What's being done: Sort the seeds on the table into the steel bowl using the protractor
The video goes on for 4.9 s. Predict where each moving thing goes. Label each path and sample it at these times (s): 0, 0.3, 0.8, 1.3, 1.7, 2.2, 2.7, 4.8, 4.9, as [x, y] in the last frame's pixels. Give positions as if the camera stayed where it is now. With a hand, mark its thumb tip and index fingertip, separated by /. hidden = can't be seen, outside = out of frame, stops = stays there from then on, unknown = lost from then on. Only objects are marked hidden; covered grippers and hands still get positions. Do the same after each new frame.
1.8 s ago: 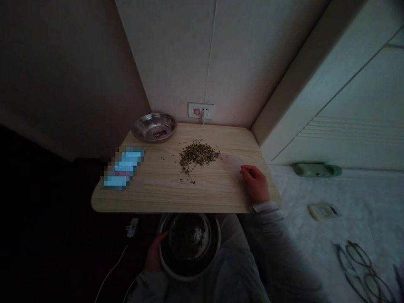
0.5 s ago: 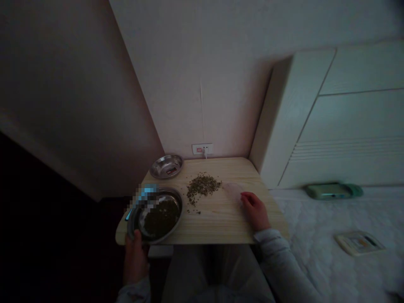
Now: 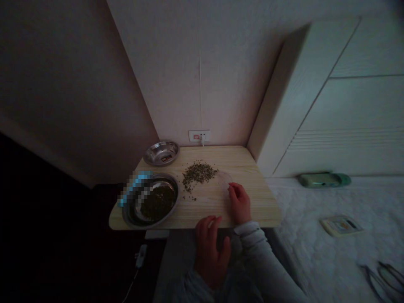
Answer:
steel bowl containing green seeds: [150, 201] [150, 201] [150, 201] [150, 201] [150, 201] [150, 201] [150, 201] hidden [149, 286]
left hand: [224, 240]/[222, 220] [248, 249]/[244, 226] [244, 249]/[240, 227] [243, 250]/[240, 232] [243, 254]/[242, 235] [244, 260]/[244, 243] [239, 257]/[235, 230] unknown

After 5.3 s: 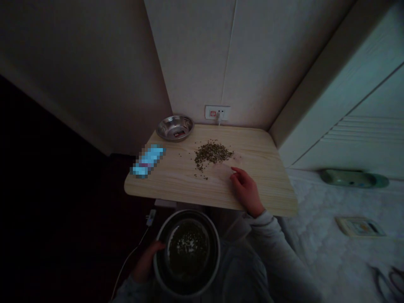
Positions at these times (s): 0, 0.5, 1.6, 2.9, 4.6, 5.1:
steel bowl containing green seeds: [187, 252] [199, 230] [193, 225] [201, 226] stops
clear plastic protractor: [223, 171] [217, 180] [204, 183] [214, 197] [212, 181] [214, 178]
left hand: [167, 243]/[167, 242] [181, 231]/[182, 233] [177, 226]/[178, 225] [182, 224]/[182, 225] stops
right hand: [233, 177]/[231, 169] [229, 181]/[225, 175] [214, 185]/[209, 179] [226, 194]/[222, 191] [224, 180]/[220, 175] [226, 178]/[222, 173]

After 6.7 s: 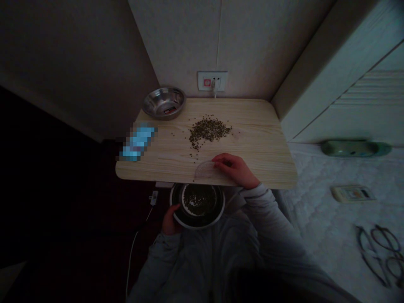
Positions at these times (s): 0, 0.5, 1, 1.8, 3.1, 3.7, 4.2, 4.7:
clear plastic protractor: [206, 170] [204, 174] [212, 151] [179, 123] [196, 158] [211, 146] [218, 152] [206, 158]
small cluster of green seeds: [195, 144] [195, 144] [195, 144] [195, 144] [196, 160] [205, 160] stops
right hand: [217, 165]/[213, 162] [213, 170]/[209, 167] [223, 156]/[222, 147] [188, 120]/[183, 118] [210, 158]/[203, 158] [225, 150]/[222, 144] [229, 154]/[226, 149] [218, 159]/[215, 154]

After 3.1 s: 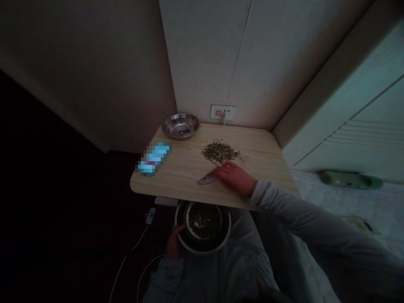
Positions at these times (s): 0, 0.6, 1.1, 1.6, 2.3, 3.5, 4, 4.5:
steel bowl containing green seeds: [203, 225] [210, 225] [212, 225] [207, 223] [203, 223] [206, 224] stops
clear plastic protractor: [208, 178] [223, 167] [229, 174] [217, 178] [215, 181] [214, 188] [213, 188] [213, 192]
small cluster of green seeds: [207, 179] [216, 180] [216, 180] [216, 180] [216, 180] stops
left hand: [185, 225]/[185, 225] [192, 222]/[194, 222] [194, 222]/[196, 221] [190, 221]/[190, 221] stops
right hand: [221, 179]/[214, 178] [237, 172]/[233, 167] [239, 176]/[236, 171] [229, 180]/[226, 175] [227, 184]/[223, 178] [225, 188]/[220, 183] [225, 188]/[221, 183] [224, 191]/[219, 186]

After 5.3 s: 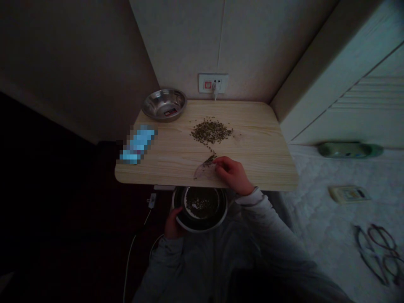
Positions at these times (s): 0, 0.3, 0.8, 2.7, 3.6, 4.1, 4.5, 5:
clear plastic protractor: [205, 170] [206, 169] [207, 172] [222, 173] [238, 167] [231, 154] [217, 159] [211, 168]
small cluster of green seeds: [209, 161] [209, 161] [209, 161] [209, 161] [209, 161] [209, 161] [204, 164] [202, 168]
right hand: [218, 169]/[213, 164] [218, 169]/[213, 164] [218, 170]/[213, 166] [232, 179]/[231, 173] [251, 170]/[248, 164] [243, 155]/[240, 150] [228, 160]/[224, 156] [223, 168]/[218, 164]

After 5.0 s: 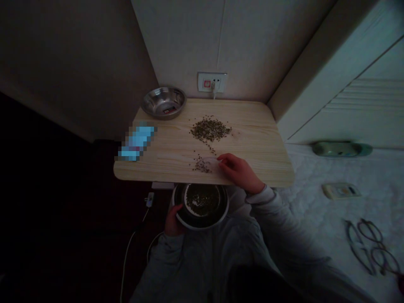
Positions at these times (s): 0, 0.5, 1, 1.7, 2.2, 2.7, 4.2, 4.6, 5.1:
steel bowl containing green seeds: [201, 204] [198, 202] [194, 201] [194, 201] [188, 200] stops
clear plastic protractor: [210, 165] [202, 162] [196, 162] [186, 171] [203, 172] [208, 177] [198, 169] [195, 172] [197, 184]
left hand: [182, 205]/[182, 204] [180, 204]/[181, 203] [177, 204]/[178, 203] [177, 204]/[178, 202] [171, 203]/[174, 199] [174, 204]/[175, 201] [171, 204]/[171, 204] [172, 205]/[173, 203] [174, 204]/[177, 201]
right hand: [222, 165]/[217, 161] [213, 164]/[210, 159] [208, 163]/[204, 159] [198, 171]/[194, 167] [217, 176]/[213, 170] [220, 181]/[217, 175] [210, 174]/[207, 167] [208, 176]/[204, 170] [210, 189]/[206, 182]

